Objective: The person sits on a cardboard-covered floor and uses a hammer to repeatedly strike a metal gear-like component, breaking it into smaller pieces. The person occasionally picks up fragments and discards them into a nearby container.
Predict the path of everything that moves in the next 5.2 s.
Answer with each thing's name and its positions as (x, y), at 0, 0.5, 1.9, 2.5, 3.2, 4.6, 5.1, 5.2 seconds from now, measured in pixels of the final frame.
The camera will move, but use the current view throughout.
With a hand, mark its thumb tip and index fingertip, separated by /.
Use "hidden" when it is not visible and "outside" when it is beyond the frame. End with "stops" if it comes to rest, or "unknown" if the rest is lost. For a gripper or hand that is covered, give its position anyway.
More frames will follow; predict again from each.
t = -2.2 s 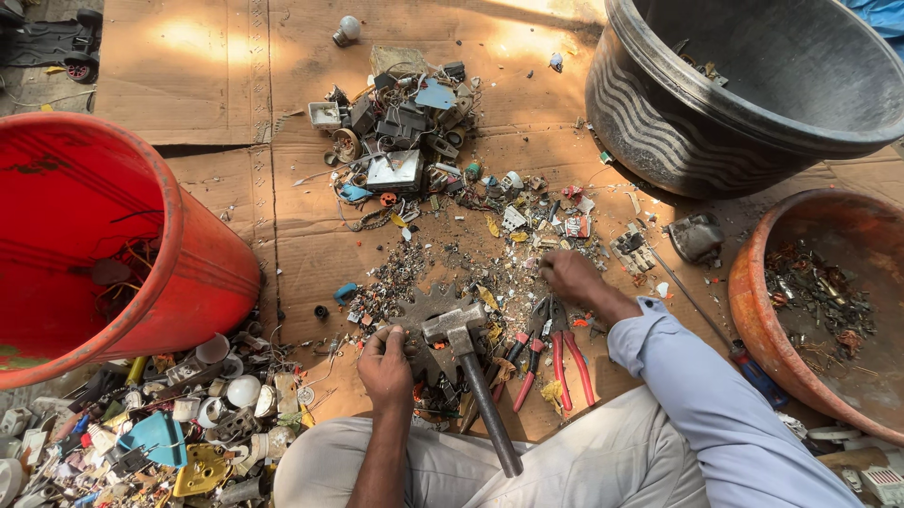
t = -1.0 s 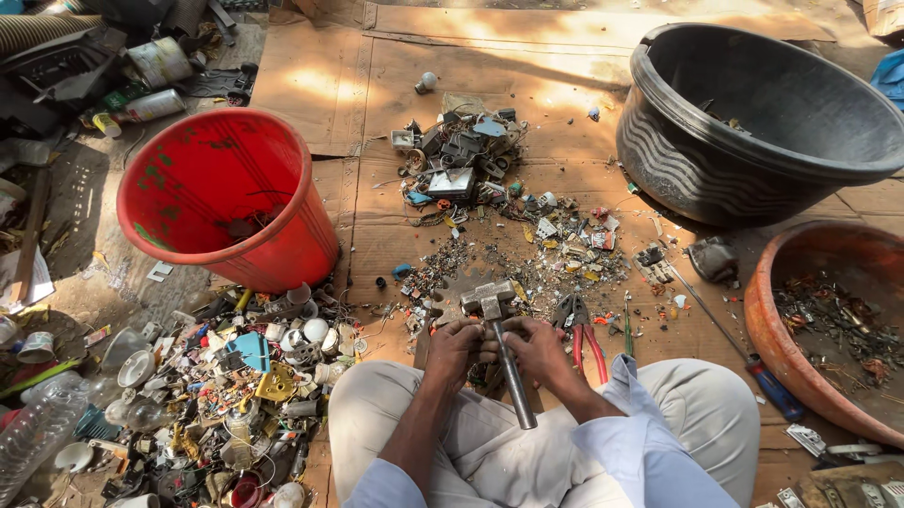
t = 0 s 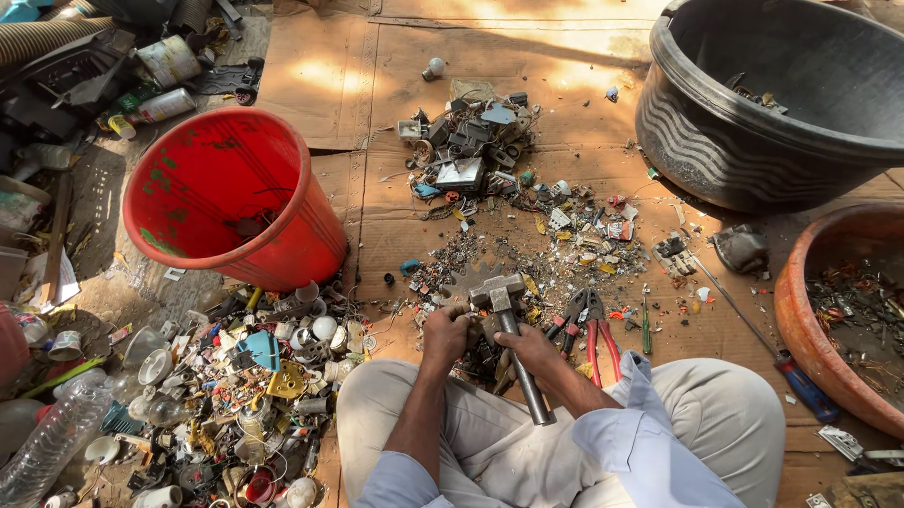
steel hammer with dark handle: (513, 336) (512, 331) (495, 320) (484, 328) (509, 343) stops
small metal and plastic scrap piece: (468, 313) (447, 312) (444, 312) (443, 317) (492, 311) hidden hidden hidden
small pale electrical component: hidden hidden hidden hidden hidden (576, 231) (496, 297) (489, 305)
left hand: (464, 316)/(469, 311) (452, 314)/(456, 315) (444, 320)/(440, 314) (447, 325)/(441, 318) (489, 322)/(485, 298) (456, 286)/(458, 282) (490, 312)/(492, 304) (485, 315)/(484, 303)
right hand: (497, 335)/(502, 339) (501, 330)/(502, 328) (490, 342)/(498, 308) (488, 342)/(494, 311) (498, 318)/(497, 309) (570, 240)/(572, 239) (500, 306)/(501, 300) (494, 314)/(494, 306)

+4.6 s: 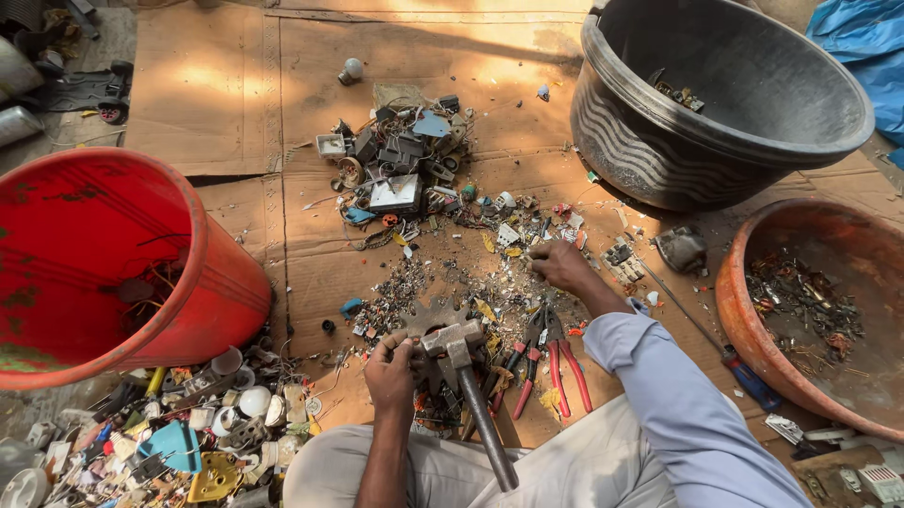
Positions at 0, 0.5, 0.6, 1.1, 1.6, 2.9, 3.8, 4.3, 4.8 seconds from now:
steel hammer with dark handle: (469, 384) (469, 384) (469, 384) (472, 383) (462, 348) (458, 358) (464, 357) (475, 347) (465, 347)
small pale electrical component: (530, 255) (457, 358) (449, 369) (408, 348) (393, 347) (396, 352) (375, 356) hidden hidden
left hand: (407, 340)/(408, 332) (452, 377)/(452, 364) (446, 381)/(443, 365) (403, 357)/(400, 352) (400, 355)/(405, 351) (398, 359)/(403, 362) (355, 355)/(352, 349) (343, 352)/(353, 342) (342, 355)/(360, 346)
right hand: (525, 267)/(526, 264) (463, 371)/(463, 361) (457, 381)/(456, 371) (460, 378)/(468, 375) (457, 384)/(462, 357) (452, 389)/(458, 351) (452, 391)/(459, 361) (454, 388)/(464, 352) (456, 388)/(461, 353)

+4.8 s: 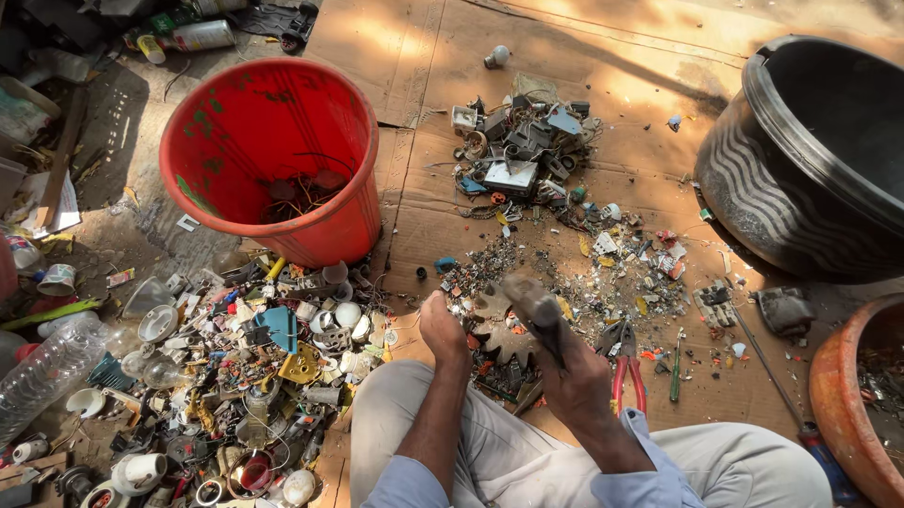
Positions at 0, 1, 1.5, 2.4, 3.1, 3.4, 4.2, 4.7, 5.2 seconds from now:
steel hammer with dark handle: (545, 325) (529, 337) (568, 349) (526, 334) (529, 334) (537, 330) (544, 353) stops
small pale electrical component: hidden hidden (503, 322) hidden hidden hidden (471, 311) stops
left hand: (436, 295)/(452, 294) (437, 295)/(446, 291) (508, 324)/(494, 320) (484, 324)/(486, 311) (483, 321)/(483, 311) (484, 321)/(484, 310) (480, 315)/(479, 318) (480, 318)/(468, 326) (476, 317)/(474, 324)
right hand: (539, 350)/(552, 322) (529, 360)/(539, 332) (555, 343)/(554, 344) (522, 353)/(533, 328) (526, 351)/(539, 319) (531, 344)/(546, 316) (530, 344)/(540, 349) stops

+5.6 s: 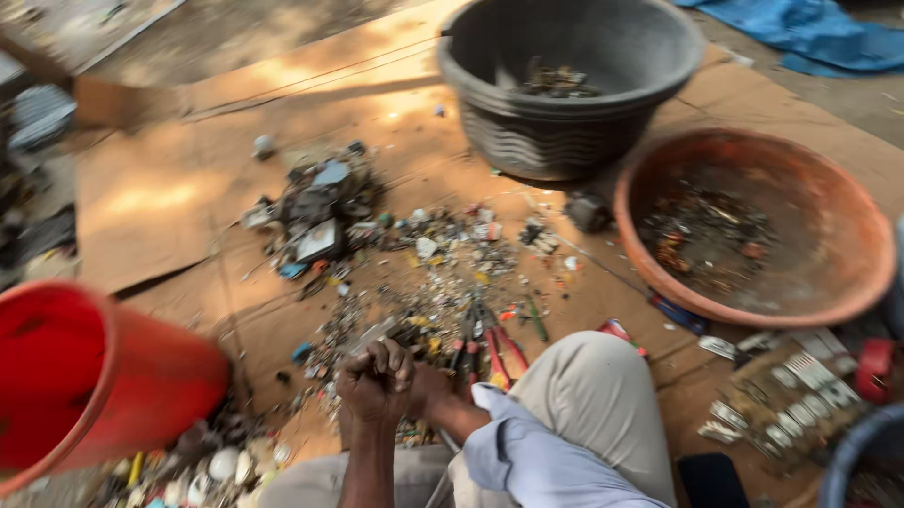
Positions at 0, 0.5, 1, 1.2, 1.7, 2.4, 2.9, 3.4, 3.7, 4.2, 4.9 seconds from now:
steel hammer with dark handle: (403, 374) (404, 354) (402, 361) (404, 377) (414, 380) (414, 380) (414, 380) (414, 380) (414, 380) (414, 380) (405, 374)
small dark metal fragment: hidden hidden hidden hidden hidden hidden hidden (439, 303) (408, 303) (380, 371) (332, 382)
left hand: (362, 347)/(378, 365) (647, 195)/(668, 207) (369, 327)/(379, 336) (303, 368)/(314, 377) (306, 349)/(312, 354) (326, 346)/(331, 346) (325, 349)/(330, 348) (326, 348)/(330, 349) (342, 336)/(347, 333) (366, 378)/(367, 371) (332, 383)/(332, 378)
right hand: (395, 386)/(412, 366) (423, 377)/(432, 359) (405, 379)/(415, 362) (406, 389)/(416, 369) (438, 293)/(442, 289) (408, 293)/(411, 294) (403, 281)/(406, 282) (439, 305)/(442, 306) (412, 302)/(408, 302) (396, 366)/(391, 361) (389, 385)/(391, 366)

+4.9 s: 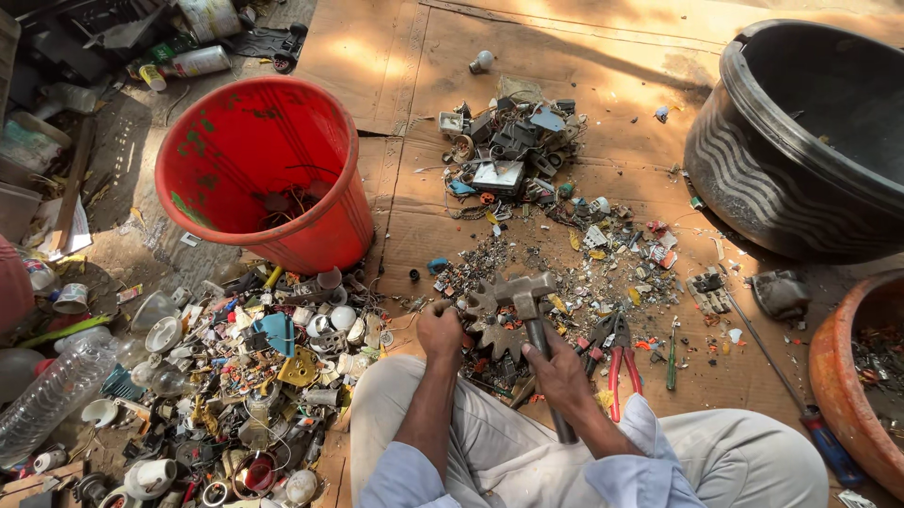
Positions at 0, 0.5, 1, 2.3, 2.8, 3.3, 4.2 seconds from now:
steel hammer with dark handle: (538, 339) (533, 330) (531, 324) (533, 326) (545, 358) stops
small dark metal fragment: (453, 305) (443, 303) (438, 298) (453, 294) (493, 315) (518, 334) (520, 334)
left hand: (454, 306)/(453, 301) (432, 295)/(427, 291) (434, 294)/(428, 291) (453, 290)/(450, 285) (487, 319)/(490, 312) (511, 325)/(520, 335) (517, 327)/(525, 330)

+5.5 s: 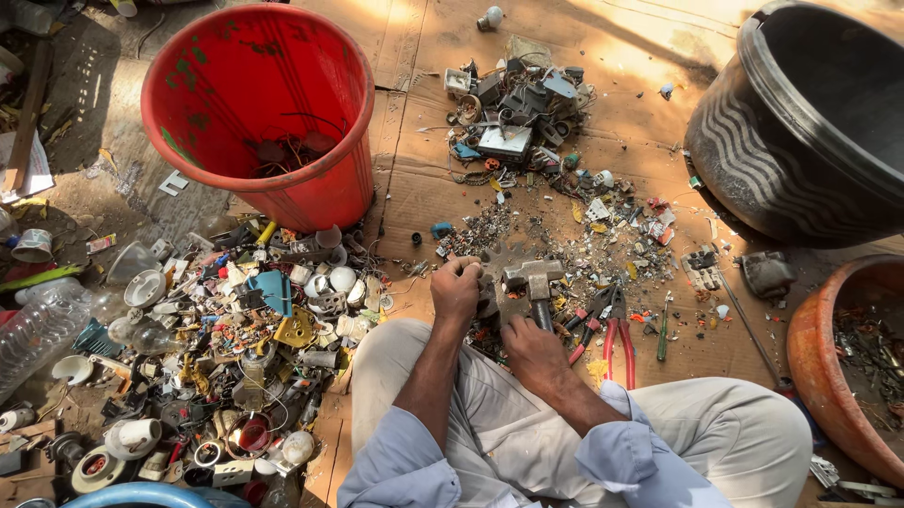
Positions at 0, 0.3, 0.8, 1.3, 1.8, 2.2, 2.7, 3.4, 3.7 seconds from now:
small dark metal fragment: (480, 268) (472, 267) (529, 320) hidden hidden hidden hidden hidden hidden
left hand: (475, 263)/(480, 261) (464, 259)/(463, 258) (519, 315)/(521, 316) (498, 339)/(493, 339) (497, 344)/(497, 342) (497, 341)/(498, 342) (511, 345)/(509, 341) (534, 294)/(526, 292) (518, 262)/(510, 258)
right hand: (514, 345)/(510, 339) (514, 342)/(512, 337) (539, 316)/(530, 314) (564, 306)/(557, 298) (562, 307)/(555, 299) (558, 310)/(551, 301) (554, 310)/(548, 303) (616, 257)/(610, 259) (642, 238)/(648, 239)

